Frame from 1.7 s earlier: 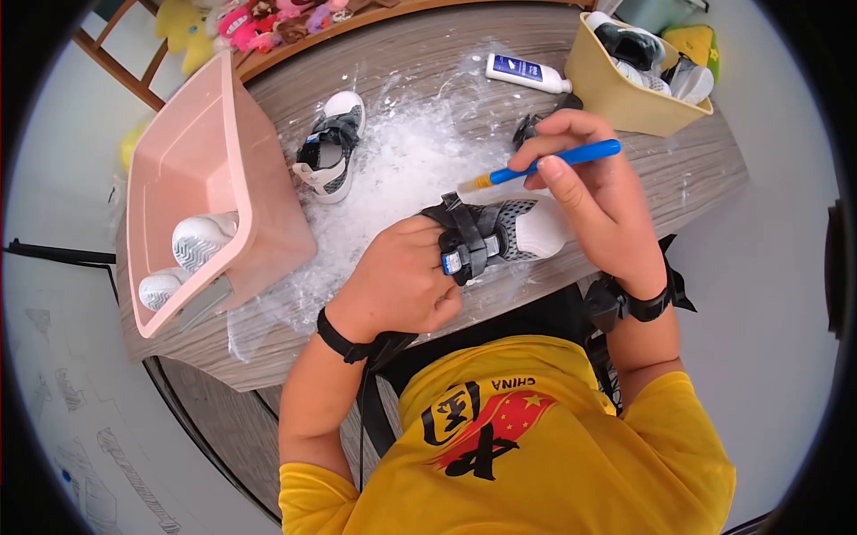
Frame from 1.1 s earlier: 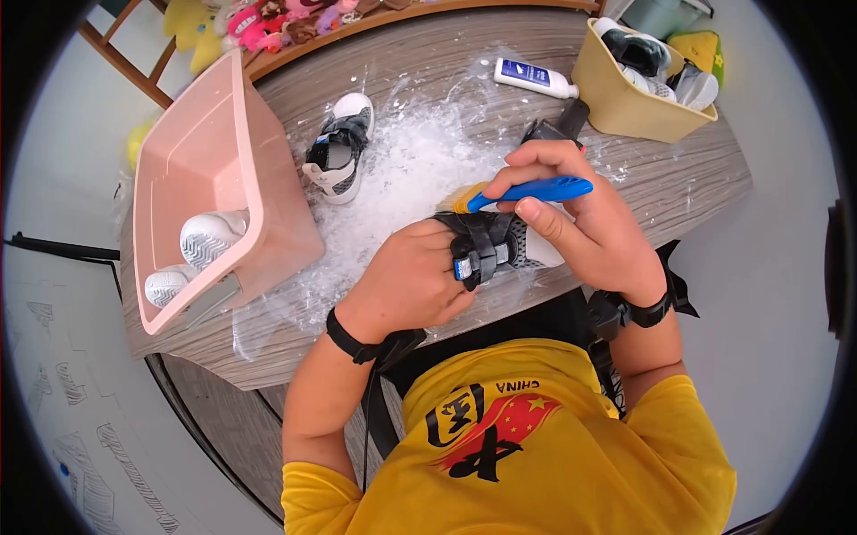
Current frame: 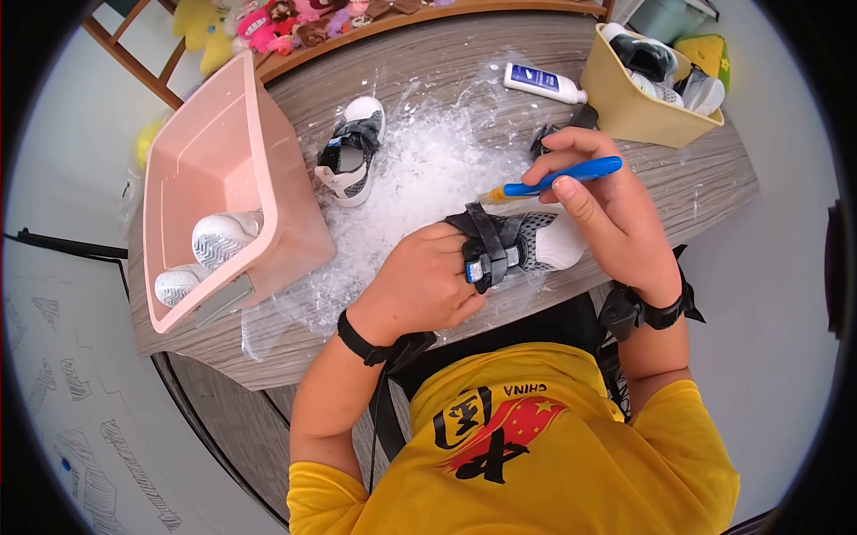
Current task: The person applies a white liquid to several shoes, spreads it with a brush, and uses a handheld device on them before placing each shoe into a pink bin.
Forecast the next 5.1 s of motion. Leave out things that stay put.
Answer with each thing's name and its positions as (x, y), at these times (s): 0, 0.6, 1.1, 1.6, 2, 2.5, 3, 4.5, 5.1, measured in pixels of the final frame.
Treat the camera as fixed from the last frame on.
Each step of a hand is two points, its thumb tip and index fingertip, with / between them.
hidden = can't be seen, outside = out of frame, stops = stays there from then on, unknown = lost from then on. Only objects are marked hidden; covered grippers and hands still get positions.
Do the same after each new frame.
gray mesh shoe with black straps and white toe: (512, 242) (512, 242) (511, 241) (511, 241) (511, 241) (511, 241) (511, 240) (515, 248) (484, 199)
blue-handled paintbrush: (546, 182) (550, 175) (550, 176) (552, 179) (553, 179) (553, 179) (553, 179) (632, 205) (604, 172)
left hand: (479, 286)/(494, 264) (483, 285)/(498, 260) (483, 285)/(492, 263) (486, 286)/(495, 266) (485, 286)/(496, 263) (484, 286)/(497, 261) (480, 284)/(496, 261) (480, 293)/(477, 279) (476, 256)/(470, 242)

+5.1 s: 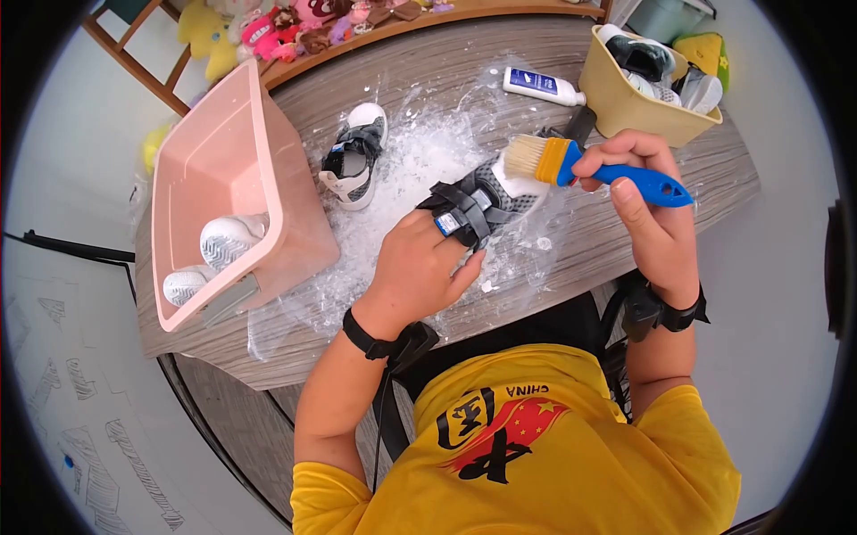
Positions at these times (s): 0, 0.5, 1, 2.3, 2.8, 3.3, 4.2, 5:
gray mesh shoe with black straps and white toe: (482, 201) (476, 191) (478, 191) (476, 191) (475, 192) (475, 191) (444, 162) (425, 151)
blue-handled paintbrush: (596, 171) (584, 171) (585, 172) (585, 170) (585, 170) (584, 170) (590, 166) (526, 211)
left hand: (476, 256)/(469, 243) (471, 245)/(461, 243) (472, 245)/(461, 244) (472, 245)/(462, 241) (471, 245)/(461, 242) (471, 246)/(463, 240) (455, 229)/(445, 218) (440, 235)/(440, 167)
right hand: (614, 183)/(608, 144) (595, 193)/(592, 154) (598, 194)/(592, 155) (596, 194)/(591, 152) (596, 194)/(590, 153) (596, 194)/(590, 153) (605, 198)/(595, 150) (546, 262)/(533, 208)

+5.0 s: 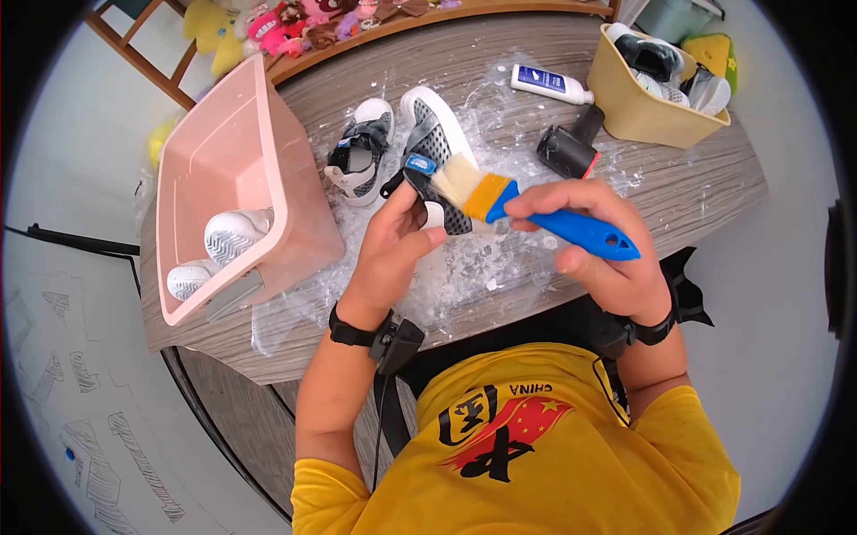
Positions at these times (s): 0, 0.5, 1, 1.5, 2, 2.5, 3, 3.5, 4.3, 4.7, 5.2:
gray mesh shoe with black straps and white toe: (431, 147) (423, 139) (416, 164) (423, 184) (523, 242) (510, 233) (509, 238) (496, 212) (445, 162) (425, 150) (444, 170)
blue-handled paintbrush: (532, 210) (512, 208) (506, 247) (572, 195) (596, 164) (568, 185) (554, 209) (601, 170) (527, 165) (506, 243) (538, 187)
left hand: (445, 232)/(446, 163) (403, 207)/(436, 153) (347, 198)/(396, 153) (326, 219)/(394, 172) (476, 298)/(481, 289) (475, 267)/(489, 250) (465, 269)/(477, 252) (450, 256)/(466, 244) (463, 237)/(453, 208) (446, 239)/(432, 185) (437, 255)/(449, 163)
right hand: (551, 262)/(539, 207) (535, 255)/(531, 212) (548, 271)/(538, 276) (597, 218)/(591, 215) (645, 153)/(618, 132) (590, 212)/(577, 185) (577, 206)/(563, 159) (648, 181)/(640, 149) (543, 227)/(546, 198) (520, 281)/(516, 255) (548, 253)/(554, 221)

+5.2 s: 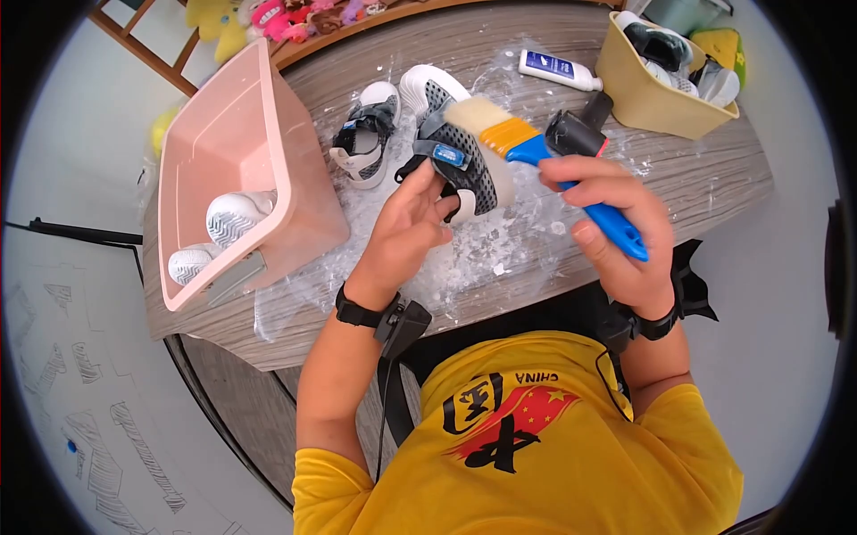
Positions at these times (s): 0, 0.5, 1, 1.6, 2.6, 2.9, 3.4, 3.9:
gray mesh shoe with black straps and white toe: (453, 150) (428, 132) (440, 158) (533, 240) (457, 132) (447, 132) (460, 172) (473, 189)
blue-handled paintbrush: (549, 166) (533, 216) (572, 217) (601, 152) (581, 182) (457, 163) stops
left hand: (444, 236)/(457, 143) (421, 231)/(426, 121) (367, 220)/(417, 148) (463, 271)/(484, 258) (458, 216)/(460, 192) (450, 215)/(457, 181) (423, 218)/(440, 183) (442, 223)/(454, 189)
right hand: (559, 233)/(565, 200) (536, 287)/(556, 257) (568, 254)/(595, 244) (659, 112)/(622, 89) (565, 192)/(565, 162) (518, 152)/(514, 96) (494, 147)/(469, 115) (457, 98)/(446, 82)

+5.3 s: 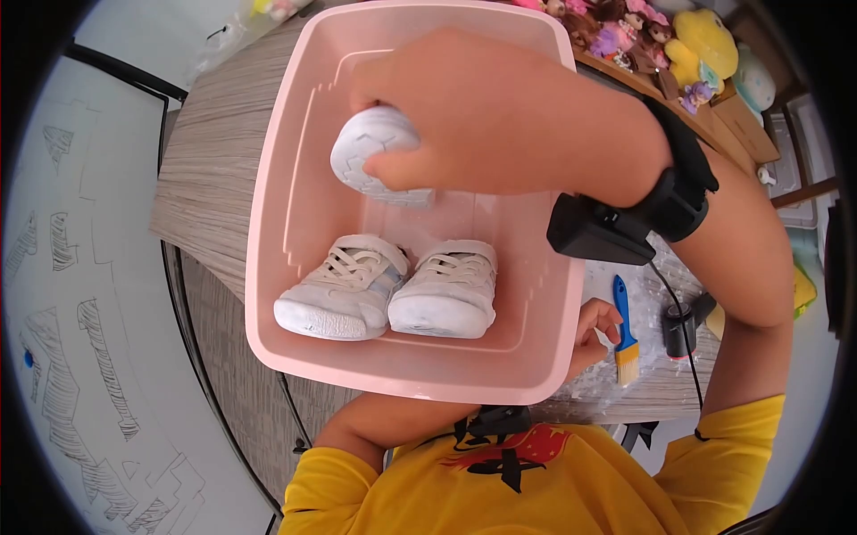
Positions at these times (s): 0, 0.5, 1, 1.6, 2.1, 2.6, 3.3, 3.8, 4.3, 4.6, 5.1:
gray mesh shoe with black straps and white toe: (375, 160) (343, 221) (362, 210) (359, 208) (353, 211) (365, 210) (355, 222) (355, 199) (347, 190) (347, 218) (356, 191)
left hand: (593, 352)/(612, 328) (594, 356)/(612, 333) (598, 361)/(614, 337) (597, 363)/(613, 342) (597, 365)/(611, 347) (596, 366)/(610, 348) stops
right hand: (396, 156)/(397, 129) (377, 231)/(351, 190) (417, 225)/(391, 192) (410, 210)/(369, 184) (400, 206)/(353, 191) (413, 224)/(359, 199) (402, 226)/(345, 204) (403, 228)/(352, 199) (411, 239)/(368, 196) (412, 255)/(373, 204) (402, 237)/(372, 195)

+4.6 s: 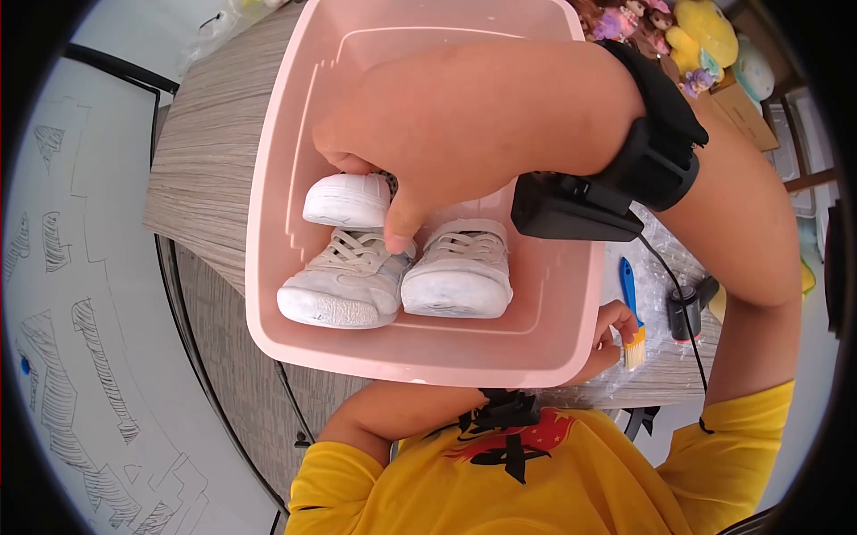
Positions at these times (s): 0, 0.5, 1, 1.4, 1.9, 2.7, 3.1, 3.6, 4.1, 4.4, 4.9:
gray mesh shoe with black straps and white toe: (349, 198) (357, 172) (338, 184) (333, 206) (414, 195) stops
gray mesh shoe with black straps and white toe: hidden hidden hidden hidden hidden (598, 204) (601, 201) (669, 236) (637, 276) (629, 279) (604, 350)
blue-handled paintbrush: (631, 313) (631, 313) (631, 313) (631, 313) (631, 313) (631, 313) (631, 313) (631, 313) (625, 317) (611, 306) (676, 294)
left hand: (606, 354)/(620, 335) (606, 354)/(622, 337) (606, 355)/(622, 338) (611, 356)/(626, 338) (612, 358)/(626, 341) (610, 344)/(628, 321) (599, 310)/(625, 280) (606, 307)/(618, 252) (616, 292)/(612, 237) (616, 303)/(613, 245) (581, 351)/(616, 307)
right hand: (428, 231)/(384, 177) (415, 212)/(380, 169) (373, 205)/(346, 162) (388, 211)/(384, 172) (354, 241)/(375, 180) (612, 211)/(620, 190) (602, 240)/(608, 204) (658, 280)/(668, 264) (642, 333)/(657, 307) (643, 317)/(652, 300) (708, 318)/(713, 303)

